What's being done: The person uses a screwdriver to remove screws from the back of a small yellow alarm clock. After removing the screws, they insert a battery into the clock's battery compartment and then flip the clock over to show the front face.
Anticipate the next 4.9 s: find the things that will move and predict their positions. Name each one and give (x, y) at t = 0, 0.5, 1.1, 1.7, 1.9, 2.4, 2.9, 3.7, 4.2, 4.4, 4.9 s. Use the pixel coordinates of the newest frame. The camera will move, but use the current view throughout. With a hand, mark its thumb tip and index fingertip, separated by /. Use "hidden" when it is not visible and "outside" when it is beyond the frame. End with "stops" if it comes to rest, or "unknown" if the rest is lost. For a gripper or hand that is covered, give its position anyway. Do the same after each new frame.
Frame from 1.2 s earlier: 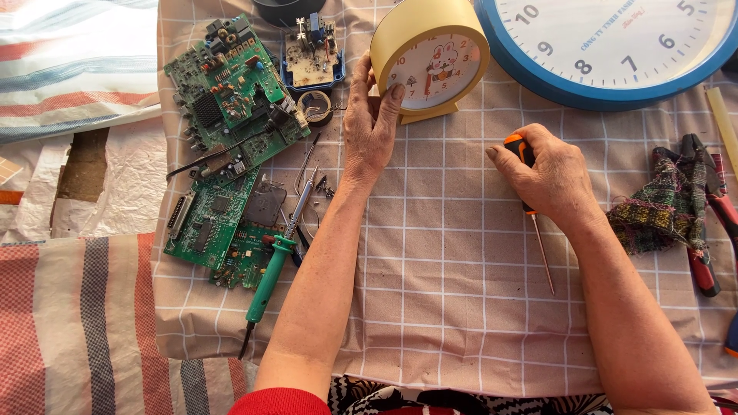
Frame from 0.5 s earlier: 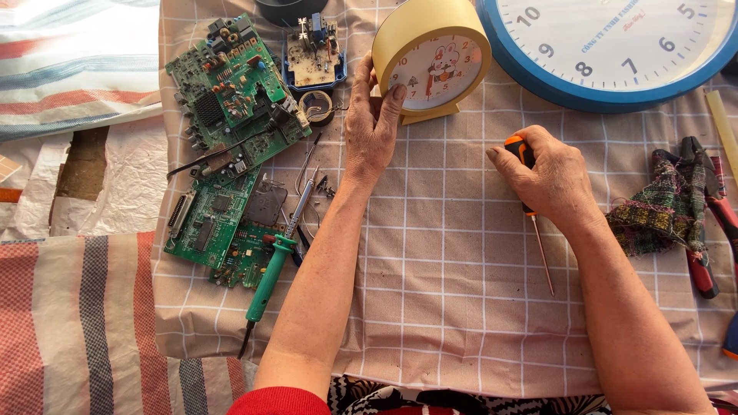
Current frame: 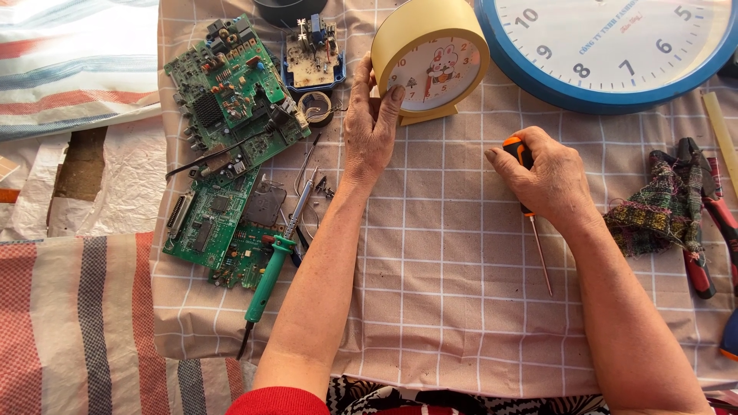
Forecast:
small yellow alarm clock: (430, 61) (430, 61) (430, 61) (431, 62) (431, 62) (431, 61) (431, 61) (431, 63) (434, 68) (435, 71) (438, 75)
left hand: (397, 91)/(365, 56) (396, 90)/(365, 55) (396, 91)/(364, 56) (397, 90)/(364, 56) (397, 92)/(364, 57) (397, 91)/(364, 57) (396, 91)/(364, 57) (396, 90)/(365, 56) (392, 88)/(379, 58) (393, 90)/(384, 63) (398, 96)/(385, 67)

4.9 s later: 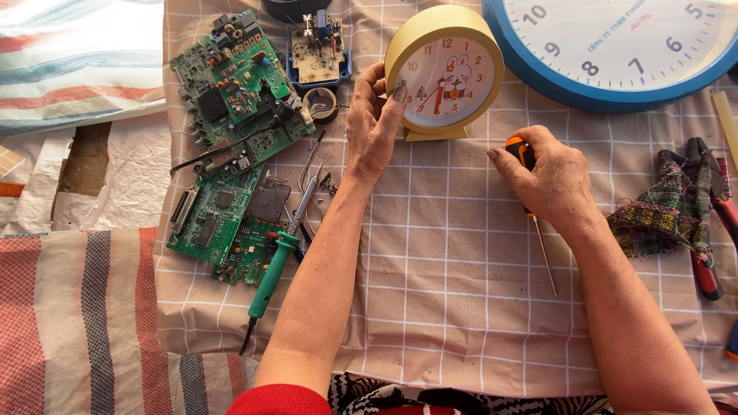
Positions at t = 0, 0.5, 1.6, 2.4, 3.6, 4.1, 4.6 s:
small yellow alarm clock: (444, 73) (447, 79) (448, 79) (448, 79) (447, 82) (445, 81) (436, 50)

